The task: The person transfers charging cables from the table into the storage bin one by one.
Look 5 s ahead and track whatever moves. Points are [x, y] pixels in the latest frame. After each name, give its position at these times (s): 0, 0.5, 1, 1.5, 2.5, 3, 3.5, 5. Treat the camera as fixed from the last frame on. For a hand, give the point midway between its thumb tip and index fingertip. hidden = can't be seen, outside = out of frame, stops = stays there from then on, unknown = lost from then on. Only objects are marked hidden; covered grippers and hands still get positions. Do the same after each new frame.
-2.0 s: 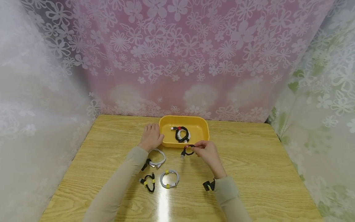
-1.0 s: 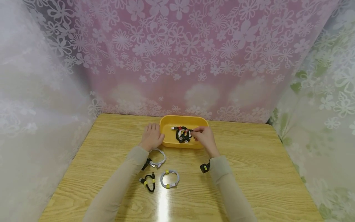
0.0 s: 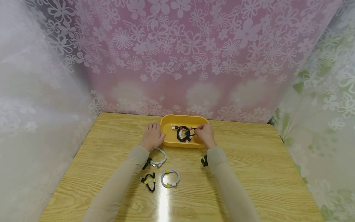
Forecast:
right hand: [199, 131] [202, 132] [199, 132] [199, 132] [199, 130] [198, 126] [198, 125] [186, 161]

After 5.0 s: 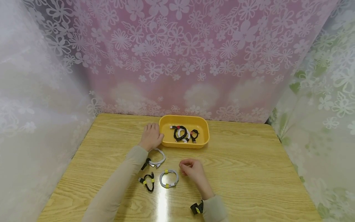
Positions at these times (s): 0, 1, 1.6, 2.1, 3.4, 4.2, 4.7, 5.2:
grey cable with yellow ties: [169, 179] [169, 179] [171, 182] [172, 180] [176, 171] [179, 155] [180, 146] [178, 137]
right hand: [183, 164] [179, 174] [179, 174] [180, 172] [185, 164] [188, 150] [189, 141] [186, 132]

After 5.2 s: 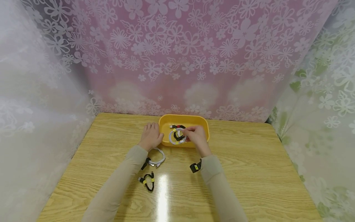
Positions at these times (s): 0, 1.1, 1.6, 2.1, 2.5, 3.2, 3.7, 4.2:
right hand: [186, 131] [183, 129] [183, 129] [183, 130] [184, 130] [185, 129] [186, 127] [178, 136]

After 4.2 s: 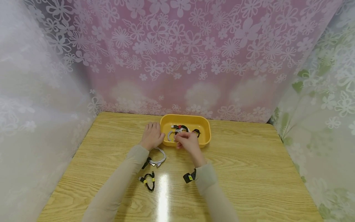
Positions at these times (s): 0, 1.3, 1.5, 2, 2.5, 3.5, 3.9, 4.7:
black cable with yellow ties: [149, 181] [149, 181] [149, 181] [149, 181] [147, 182] [148, 181] [151, 179] [163, 164]
right hand: [179, 136] [163, 166] [160, 171] [159, 176] [157, 178] [157, 179] [160, 177] [171, 162]

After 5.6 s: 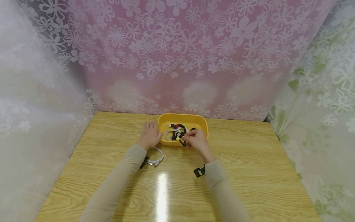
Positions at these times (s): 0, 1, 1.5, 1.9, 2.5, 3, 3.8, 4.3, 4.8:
black cable with yellow ties: [179, 138] [188, 134] stops
right hand: [187, 137] [194, 133] [198, 135] [198, 135] [197, 135] [191, 130] [175, 144] [167, 154] [164, 156]

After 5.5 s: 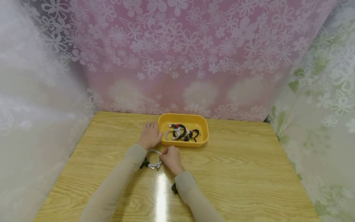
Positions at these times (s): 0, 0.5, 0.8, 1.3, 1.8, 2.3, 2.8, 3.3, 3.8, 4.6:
white cable with black tie: [154, 159] [155, 160] [158, 161] [163, 162] [166, 161] [171, 156] [177, 148] [183, 136] [190, 127] [190, 127]
right hand: [165, 157] [167, 157] [171, 157] [175, 158] [179, 157] [185, 153] [190, 145] [196, 134] [202, 126] [201, 128]

